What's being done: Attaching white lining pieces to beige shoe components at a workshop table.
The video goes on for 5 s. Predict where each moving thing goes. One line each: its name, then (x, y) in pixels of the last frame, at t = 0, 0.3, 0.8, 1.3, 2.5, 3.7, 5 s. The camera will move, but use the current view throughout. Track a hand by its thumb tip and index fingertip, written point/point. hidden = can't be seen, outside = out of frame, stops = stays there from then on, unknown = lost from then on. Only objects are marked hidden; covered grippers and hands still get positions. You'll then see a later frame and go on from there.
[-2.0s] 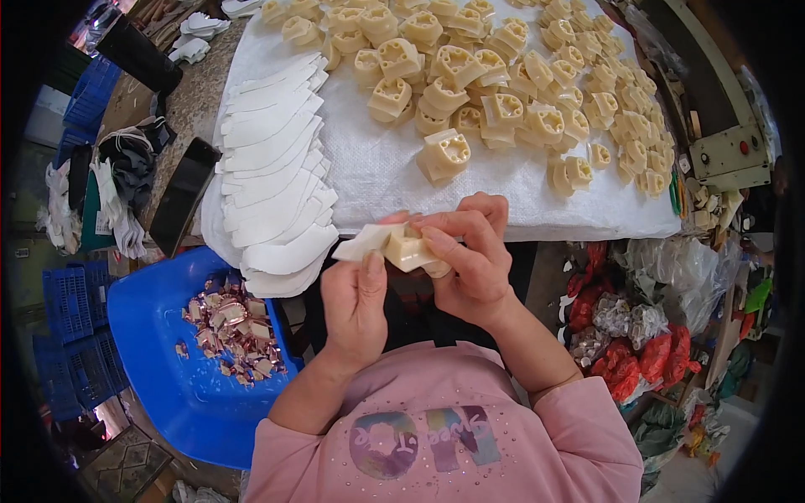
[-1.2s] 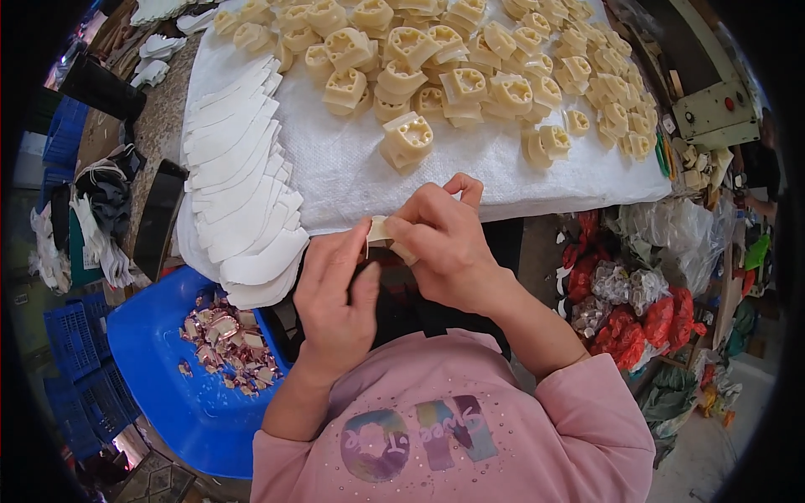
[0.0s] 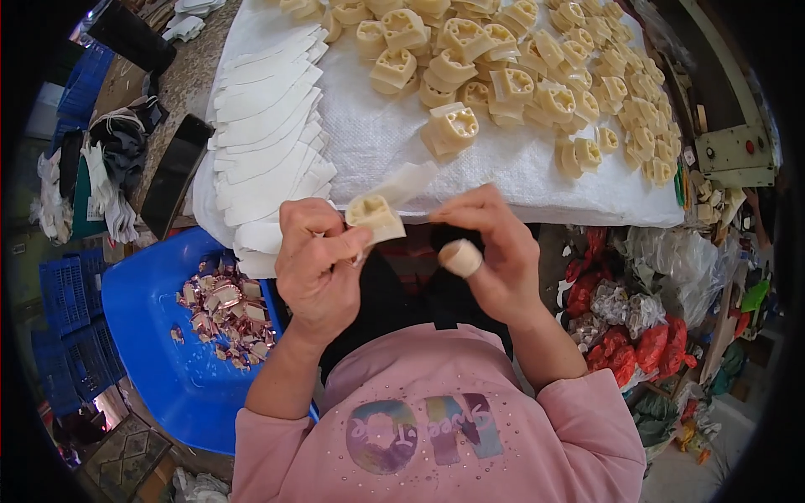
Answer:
beige plastic shoe heel: (375, 219) (419, 252) (418, 231) (431, 267) (431, 232) (423, 261) (429, 236)
white and metallic pink lining strip: (402, 186) (435, 232) (417, 220) (434, 254) (444, 234) (416, 253) (421, 260)
left hand: (367, 236)/(366, 238) (408, 262)/(407, 261) (416, 251)/(417, 249) (417, 270)/(407, 274) (430, 247)/(420, 236) (405, 250)/(402, 190) (432, 263)/(420, 212)
right hand: (434, 258)/(443, 225) (469, 225)/(448, 219) (442, 230)/(424, 222) (433, 262)/(422, 229) (462, 229)/(450, 210) (413, 248)/(390, 236) (460, 211)/(442, 218)

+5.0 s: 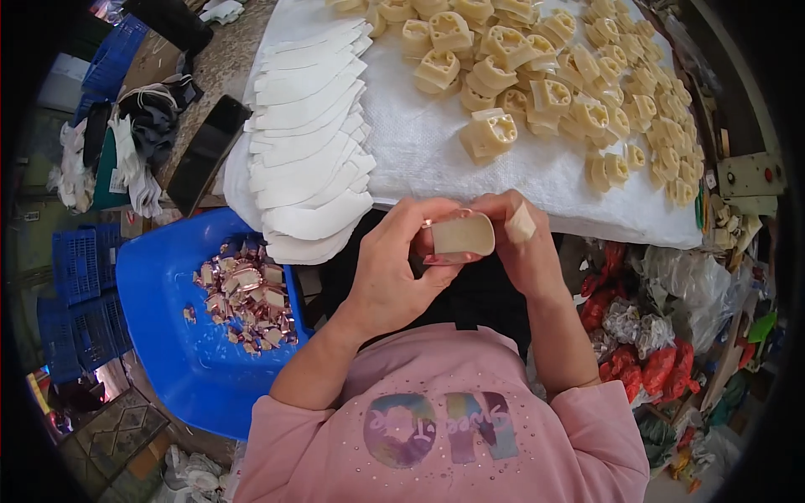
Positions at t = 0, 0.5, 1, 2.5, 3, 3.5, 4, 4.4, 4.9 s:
white and metallic pink lining strip: (450, 258) (446, 229) (459, 214) hidden hidden hidden hidden hidden hidden
beige plastic shoe heel: (492, 132) (492, 132) (492, 132) (492, 132) (492, 132) (492, 132) (492, 132) (498, 135) (543, 138)
white and metallic pink lining strip: hidden hidden hidden (304, 218) (295, 214) (378, 119) (367, 184) (439, 135) (472, 142)
black smartphone: (208, 153) (208, 153) (208, 153) (219, 136) (202, 152) stops
left hand: (460, 262)/(453, 211) (461, 263)/(443, 225) (463, 245)/(439, 222) (211, 166)/(187, 136) (235, 147)/(192, 119) (317, 200)/(304, 158) (396, 201)/(429, 206) (440, 143)/(479, 130) (496, 164)/(507, 127)
right hand: (493, 213)/(474, 218) (473, 222)/(461, 223) (483, 212)/(452, 200) (344, 265)/(313, 233) (337, 226)/(315, 213) (398, 134)/(388, 120) (406, 225)/(392, 191) (506, 158)/(511, 128) (545, 144)/(554, 122)

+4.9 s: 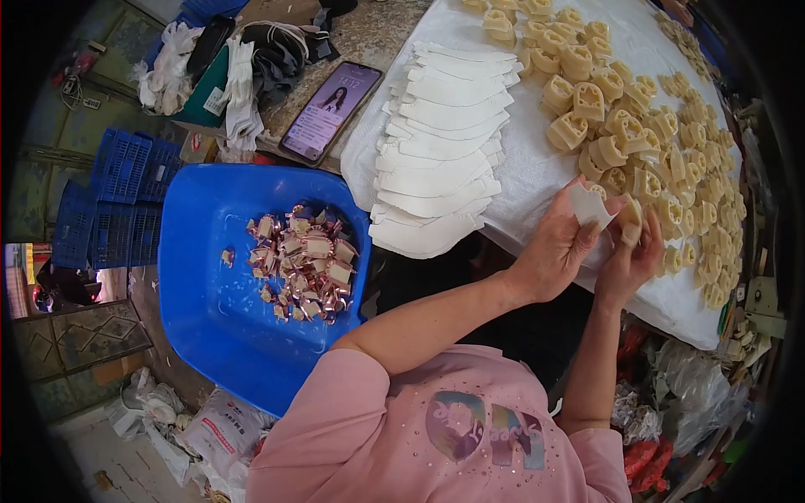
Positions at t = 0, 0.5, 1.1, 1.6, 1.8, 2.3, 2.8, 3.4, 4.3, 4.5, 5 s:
beige plastic shoe heel: (629, 219) (614, 255) (561, 280) (558, 281) (552, 275) (543, 261) (542, 258) (537, 291) (545, 289) (551, 286) (539, 296)
white and metallic pink lining strip: (590, 206) (561, 191) (536, 235) (537, 247) (527, 249) (532, 256) (541, 261) (544, 285) (566, 278) (572, 280) (556, 285)
left hand: (601, 231)/(613, 203) (561, 195)/(583, 193) (526, 243)/(553, 240) (530, 264)/(556, 253) (523, 260)/(544, 246) (530, 256)/(533, 248) (526, 268)/(538, 247) (551, 288)/(536, 285) (532, 297)/(543, 293) (535, 303)/(548, 295) (527, 294)/(526, 297)
right hand: (630, 225)/(641, 209) (613, 264)/(626, 246) (560, 279)/(589, 269) (557, 281)/(585, 273) (552, 281)/(578, 269) (551, 283)/(559, 281) (549, 277)/(555, 270) (531, 308)/(538, 298) (581, 289)/(565, 275) (580, 298)/(566, 277) (560, 303)/(569, 260)

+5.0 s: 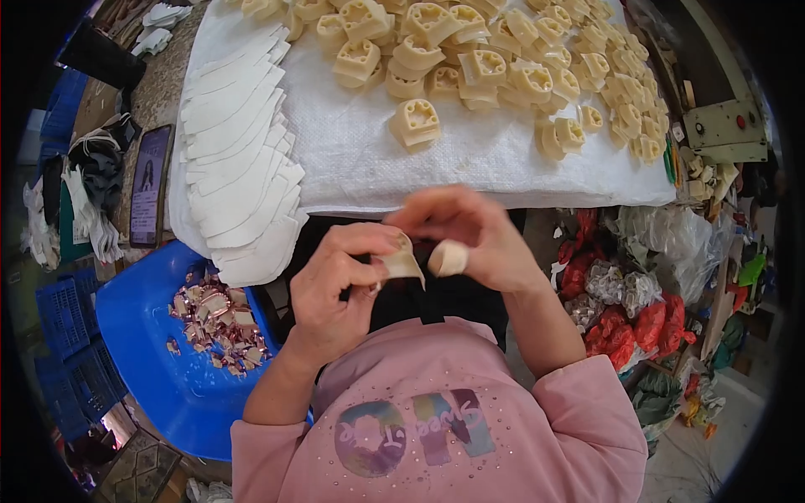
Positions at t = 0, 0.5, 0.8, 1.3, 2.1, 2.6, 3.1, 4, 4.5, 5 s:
beige plastic shoe heel: (400, 259) (410, 253) (405, 242) (412, 247) (399, 247) (417, 271) (386, 249) (394, 233) (405, 248) (395, 240)
white and metallic pink lining strip: (405, 241) (412, 239) (374, 239) (388, 245) (381, 236) (420, 290) (384, 232) (385, 258) (399, 272) (404, 215)
left hand: (386, 263)/(376, 272) (404, 263)/(391, 264) (392, 244)/(384, 232) (409, 247)/(397, 235) (386, 240)/(399, 192) (388, 268)/(393, 190) (366, 232)/(363, 184) (396, 254)/(380, 207) (410, 254)/(392, 218) (414, 242)/(379, 223)
right hand: (423, 257)/(414, 201) (404, 229)/(392, 191) (417, 243)/(403, 212) (412, 237)/(413, 226) (401, 259)/(394, 213) (393, 240)/(388, 246) (401, 245)/(367, 216) (422, 202)/(401, 214) (413, 217)/(401, 221) (432, 213)/(395, 216)

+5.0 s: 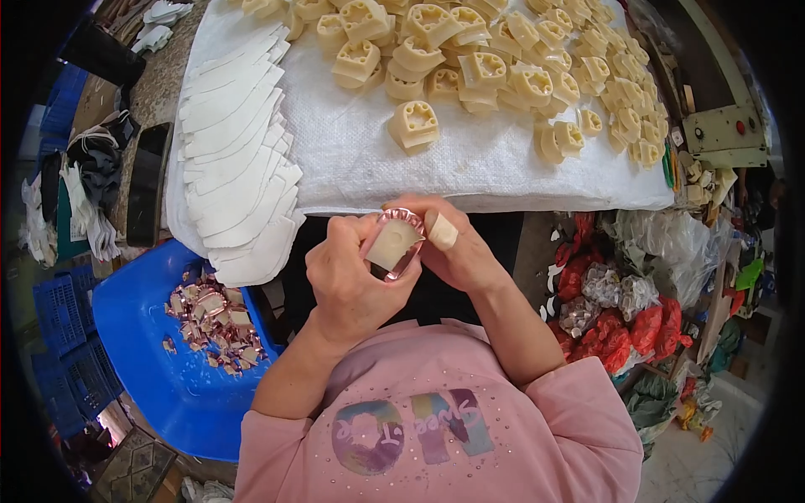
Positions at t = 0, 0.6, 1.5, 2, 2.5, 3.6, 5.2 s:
beige plastic shoe heel: (394, 243) (378, 238) (194, 325) hidden hidden hidden hidden
white and metallic pink lining strip: (402, 218) (389, 214) (196, 331) hidden hidden hidden hidden
beige plastic shoe heel: (415, 124) (415, 124) (415, 124) (415, 124) (415, 124) (414, 120) (388, 231)
white and metallic pink lining strip: hidden hidden hidden (220, 219) (221, 218) (339, 174) (324, 216)
left hand: (412, 244)/(378, 225) (401, 241)/(363, 220) (198, 308)/(189, 305) (238, 231)/(193, 205) (243, 231)/(206, 195) (319, 187)/(354, 174) (333, 226)/(373, 191)
right hand: (431, 217)/(394, 218) (437, 211)/(393, 197) (307, 199)/(290, 182) (249, 211)/(222, 204) (244, 203)/(228, 199) (435, 147)/(415, 111) (404, 222)/(407, 212)

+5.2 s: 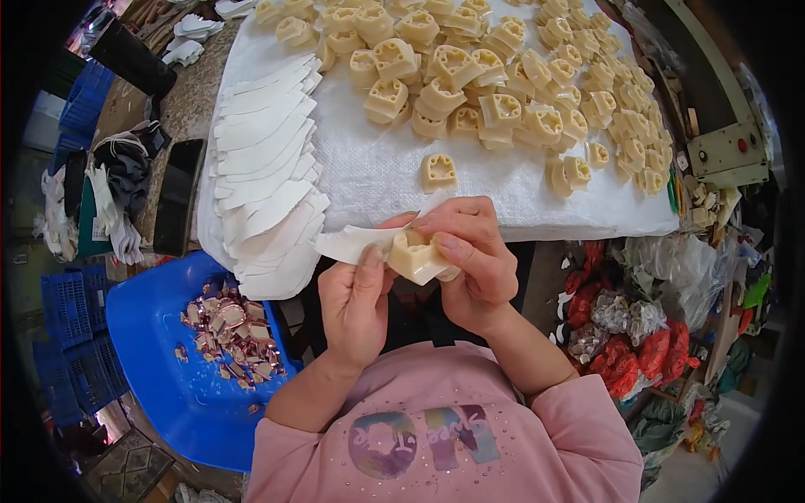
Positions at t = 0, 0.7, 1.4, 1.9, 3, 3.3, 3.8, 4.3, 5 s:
beige plastic shoe heel: (416, 258) (401, 246) (418, 249) (420, 273) (428, 261) (419, 257) (440, 276) (440, 259) (443, 255)
white and metallic pink lining strip: (360, 241) (375, 246) (404, 255) (415, 269) (439, 254) (427, 251) (422, 282) (411, 248) (422, 258)
left hand: (368, 251)/(402, 221) (359, 248)/(373, 234) (396, 260)/(401, 242) (430, 268)/(418, 265) (408, 282)/(419, 271) (402, 270)/(399, 270) (428, 284)/(416, 278) (427, 256)/(420, 245) (430, 291)/(429, 277)
right hand: (429, 250)/(436, 241) (429, 263)/(423, 257) (434, 259)/(427, 249) (419, 287)/(417, 280) (455, 264)/(430, 253) (447, 261)/(426, 249) (422, 251)/(410, 230) (441, 248)/(436, 237) (443, 270)/(436, 219)

